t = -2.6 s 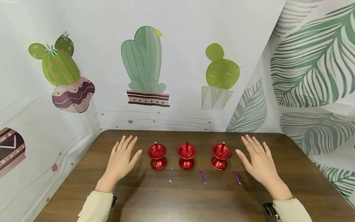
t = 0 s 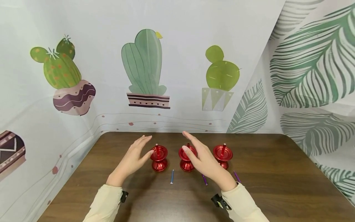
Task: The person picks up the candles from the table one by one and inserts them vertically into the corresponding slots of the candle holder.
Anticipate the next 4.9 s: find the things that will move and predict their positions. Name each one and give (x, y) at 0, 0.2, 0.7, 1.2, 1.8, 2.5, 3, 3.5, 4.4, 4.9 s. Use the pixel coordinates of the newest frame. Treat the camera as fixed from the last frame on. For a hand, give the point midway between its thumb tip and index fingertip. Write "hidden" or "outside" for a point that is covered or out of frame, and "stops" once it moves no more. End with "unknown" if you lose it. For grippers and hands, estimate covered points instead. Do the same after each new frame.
thin blue candle: (172, 177) (172, 177) (172, 177) (172, 177) (172, 177) hidden hidden (165, 178) (159, 150) (156, 136)
left hand: (153, 145) (153, 147) (157, 152) stops
right hand: (183, 141) (179, 144) (171, 153) (168, 162) (171, 172) (170, 180) (171, 175) (170, 177) (163, 154) (157, 139)

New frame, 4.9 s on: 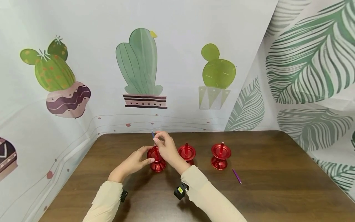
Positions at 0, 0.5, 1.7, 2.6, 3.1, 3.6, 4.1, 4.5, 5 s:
left hand: (154, 154) (154, 154) (154, 154) (149, 145) (158, 140) (176, 143) (184, 149) (186, 152) (186, 152)
right hand: (155, 139) (155, 143) (154, 144) (162, 140) (178, 134) (190, 137) (195, 147) (196, 156) (198, 167)

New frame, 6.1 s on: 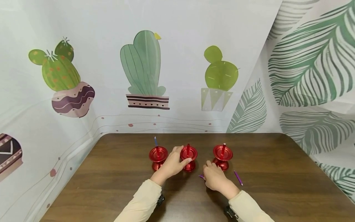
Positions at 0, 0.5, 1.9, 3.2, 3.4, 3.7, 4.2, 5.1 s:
thin purple candle: (202, 178) (201, 166) (188, 139) stops
left hand: (188, 154) (188, 153) (188, 154) (188, 152) (188, 150) (188, 148) (206, 145) (222, 151)
right hand: (207, 180) (205, 170) (189, 142) (189, 147) (190, 148) (196, 144) (226, 140) (237, 153)

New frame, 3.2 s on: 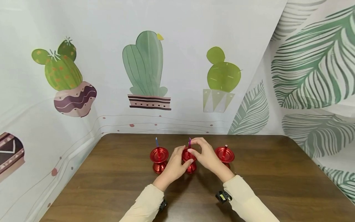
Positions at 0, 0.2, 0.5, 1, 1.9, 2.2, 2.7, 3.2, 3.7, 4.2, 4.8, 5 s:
thin purple candle: (240, 180) (240, 180) (240, 180) (240, 180) (240, 180) (240, 180) (240, 180) (239, 178) (237, 179) (243, 166) (235, 142) (232, 139)
left hand: (189, 153) (189, 151) (190, 150) (208, 147) (224, 152) (224, 154) stops
right hand: (190, 148) (191, 149) (198, 145) (227, 142) (239, 155) (240, 158) (238, 165) (238, 178) (242, 182) (248, 171) (239, 146) (234, 141)

